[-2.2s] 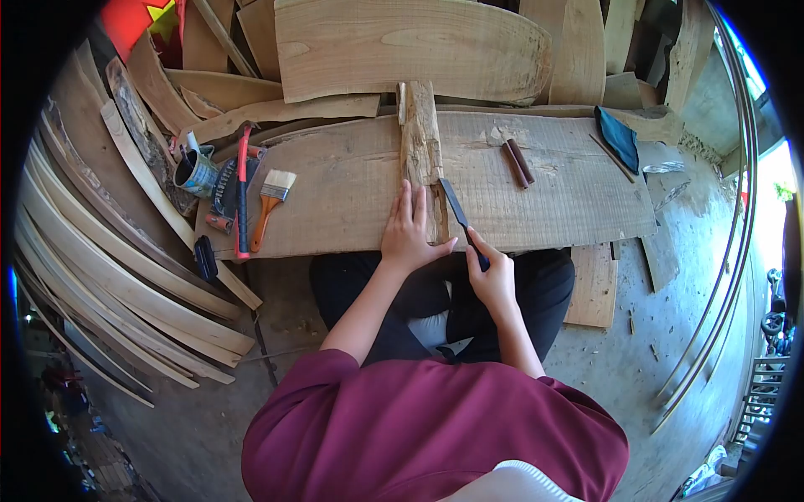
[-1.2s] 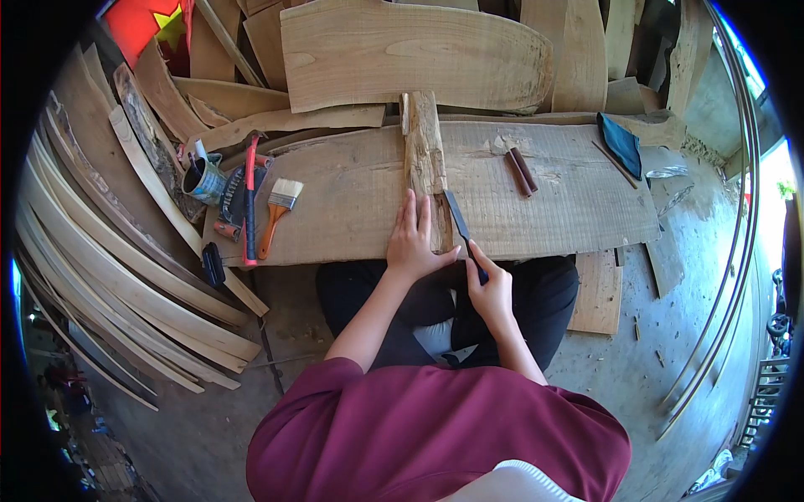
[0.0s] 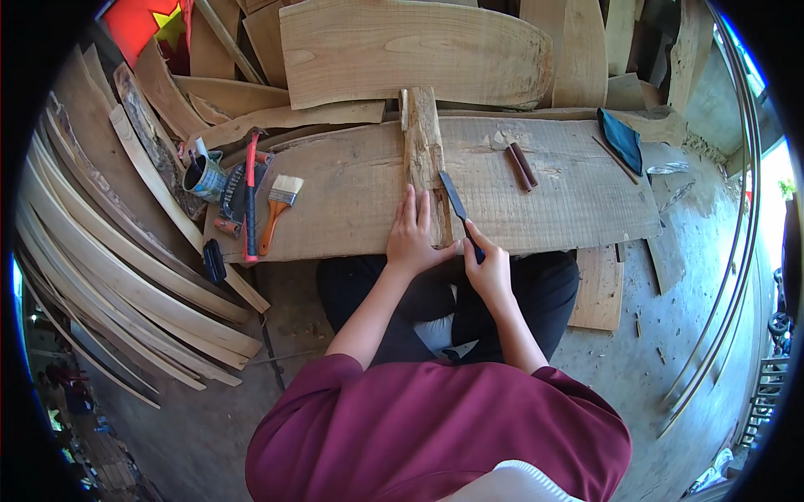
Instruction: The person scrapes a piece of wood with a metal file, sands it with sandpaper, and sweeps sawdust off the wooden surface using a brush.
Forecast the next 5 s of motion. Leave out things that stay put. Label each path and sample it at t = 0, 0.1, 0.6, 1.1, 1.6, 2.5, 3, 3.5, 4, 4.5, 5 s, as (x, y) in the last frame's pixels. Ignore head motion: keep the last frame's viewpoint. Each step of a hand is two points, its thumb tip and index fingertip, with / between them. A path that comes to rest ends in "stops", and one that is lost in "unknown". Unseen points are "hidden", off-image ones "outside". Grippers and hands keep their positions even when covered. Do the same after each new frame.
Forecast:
metal file with blue handle: (462, 217) (464, 221) (494, 258) (499, 284) (493, 278) (495, 268) (494, 266) (492, 269) (483, 283) (489, 282) (448, 273)
left hand: (458, 244)/(422, 190) (457, 244)/(422, 190) (453, 247)/(424, 194) (404, 231)/(404, 209) (450, 229)/(431, 211) (485, 225)/(469, 203) (448, 219)/(443, 191) (443, 212)/(418, 171) (439, 217)/(420, 176) (449, 247)/(435, 217) (451, 307)/(444, 272)
right hand: (467, 242)/(469, 223) (468, 246)/(469, 227) (496, 278)/(500, 259) (502, 306)/(504, 288) (495, 303)/(498, 283) (496, 296)/(502, 275) (494, 294)/(499, 274) (491, 297)/(493, 299) (480, 301)/(476, 304) (492, 304)/(482, 305) (450, 333)/(454, 282)

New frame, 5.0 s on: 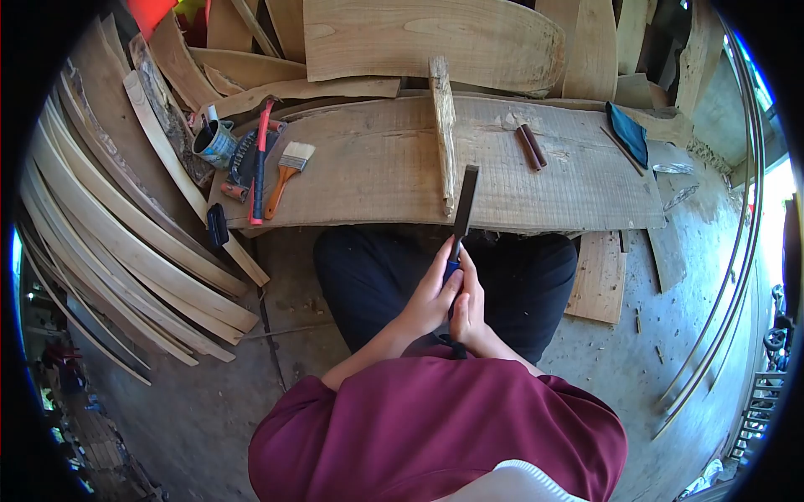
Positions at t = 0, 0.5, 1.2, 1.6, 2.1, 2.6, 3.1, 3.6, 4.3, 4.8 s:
metal file with blue handle: (459, 237) (427, 247) (417, 235) (422, 227) (428, 205) (426, 209) (426, 227) (422, 229) (422, 231) (424, 197)
left hand: (460, 272)/(454, 238) (428, 270)/(424, 250) (414, 254)/(412, 233) (421, 246)/(420, 224) (427, 223)/(421, 202) (424, 231)/(422, 207) (423, 249)/(421, 225) (419, 249)/(418, 227) (419, 251)/(418, 230) (423, 216)/(420, 196)
right hand: (460, 296)/(464, 247) (435, 286)/(431, 262) (434, 201)/(461, 165) (442, 195)/(465, 165) (440, 193)/(463, 167) (441, 197)/(465, 166) (442, 202)/(465, 169) (442, 197)/(465, 168) stops

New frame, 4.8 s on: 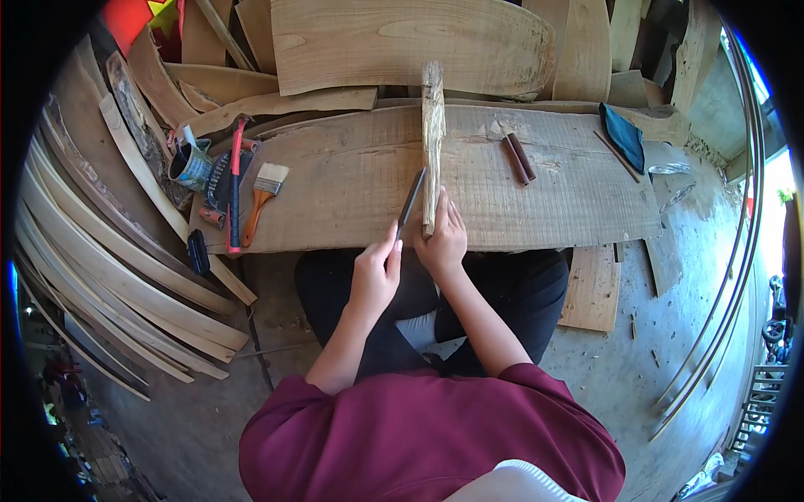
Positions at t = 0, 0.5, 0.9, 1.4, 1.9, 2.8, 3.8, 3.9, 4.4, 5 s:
metal file with blue handle: (401, 223) (407, 219) (402, 256) (406, 212) (404, 224) (405, 217) (405, 260) (404, 256) (408, 254) (411, 249)
left hand: (400, 244)/(397, 222) (405, 243)/(401, 216) (403, 281)/(396, 255) (410, 234)/(401, 208) (405, 246)/(400, 220) (407, 239)/(401, 215) (407, 283)/(398, 255) (407, 278)/(401, 250) (408, 278)/(402, 250) (410, 272)/(404, 244)

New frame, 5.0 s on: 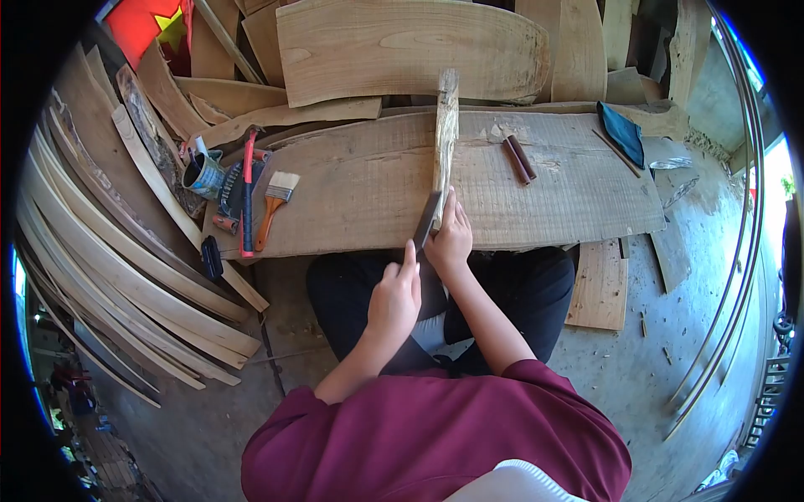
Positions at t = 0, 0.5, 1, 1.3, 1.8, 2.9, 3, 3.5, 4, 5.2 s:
metal file with blue handle: (417, 247) (414, 254) (410, 246) (419, 217) (416, 215) (410, 231) (415, 225) (408, 225) (409, 243) (410, 250)
left hand: (416, 270)/(410, 243) (420, 289)/(407, 254) (412, 274)/(407, 246) (420, 241)/(416, 214) (417, 242)/(413, 214) (411, 258)/(408, 230) (412, 253)/(411, 225) (409, 255)/(409, 227) (408, 272)/(408, 241) (408, 282)/(410, 250)

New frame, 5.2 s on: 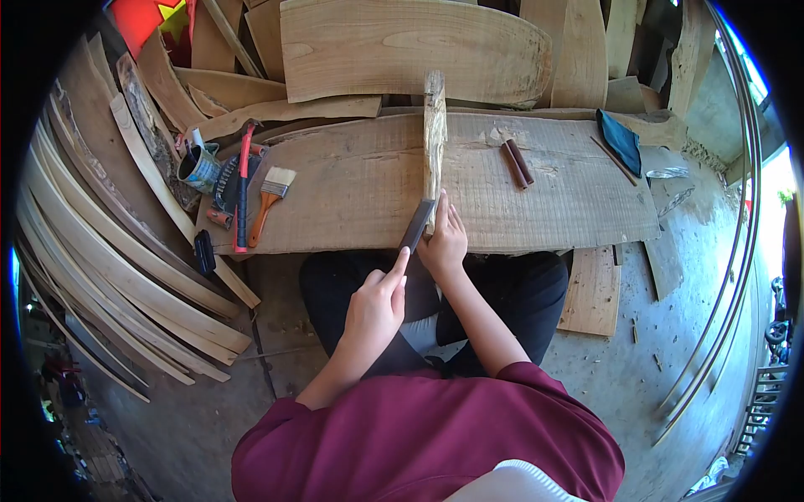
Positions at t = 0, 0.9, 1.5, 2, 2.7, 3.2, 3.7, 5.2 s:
metal file with blue handle: (406, 251) (411, 238) (408, 241) (407, 229) (408, 221) (365, 239) (339, 229) (319, 208)
curled dark red sandpaper: (516, 164) (516, 164) (516, 164) (516, 164) (516, 164) (516, 164) (516, 164) (424, 188)
left hand: (403, 282)/(407, 250) (409, 269)/(412, 236) (404, 275)/(409, 241) (403, 260)/(408, 228) (406, 249)/(410, 217) (366, 242)/(362, 227) (347, 242)/(341, 222) (446, 223)/(430, 197)
right hand: (420, 225)/(446, 190) (419, 223)/(445, 189) (421, 221)/(446, 189) (422, 219)/(446, 190) (419, 226)/(447, 192) (422, 218)/(446, 191) (417, 234)/(440, 196) (432, 205)/(429, 186)

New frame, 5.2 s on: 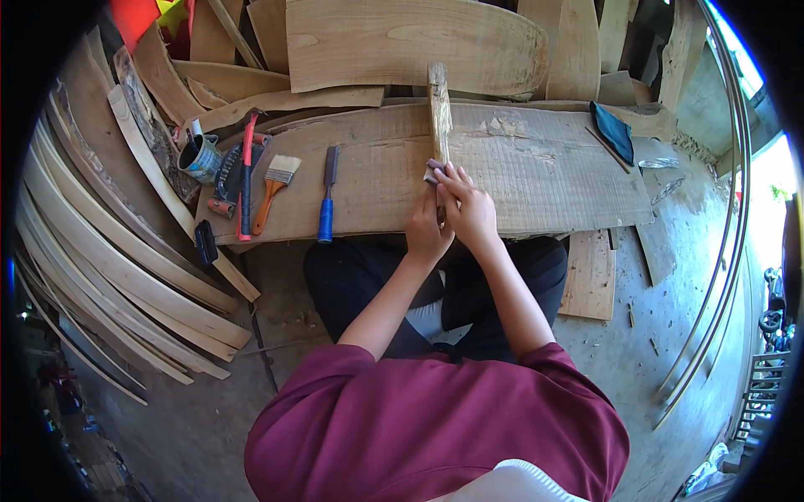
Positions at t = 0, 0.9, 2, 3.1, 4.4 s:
curled dark red sandpaper: (433, 172) (432, 159) (427, 119) (431, 113) (426, 163)
right hand: (441, 188)/(437, 171) (440, 176)/(434, 168) (436, 125)/(431, 119) (439, 121)/(439, 118) (437, 173)/(435, 166)

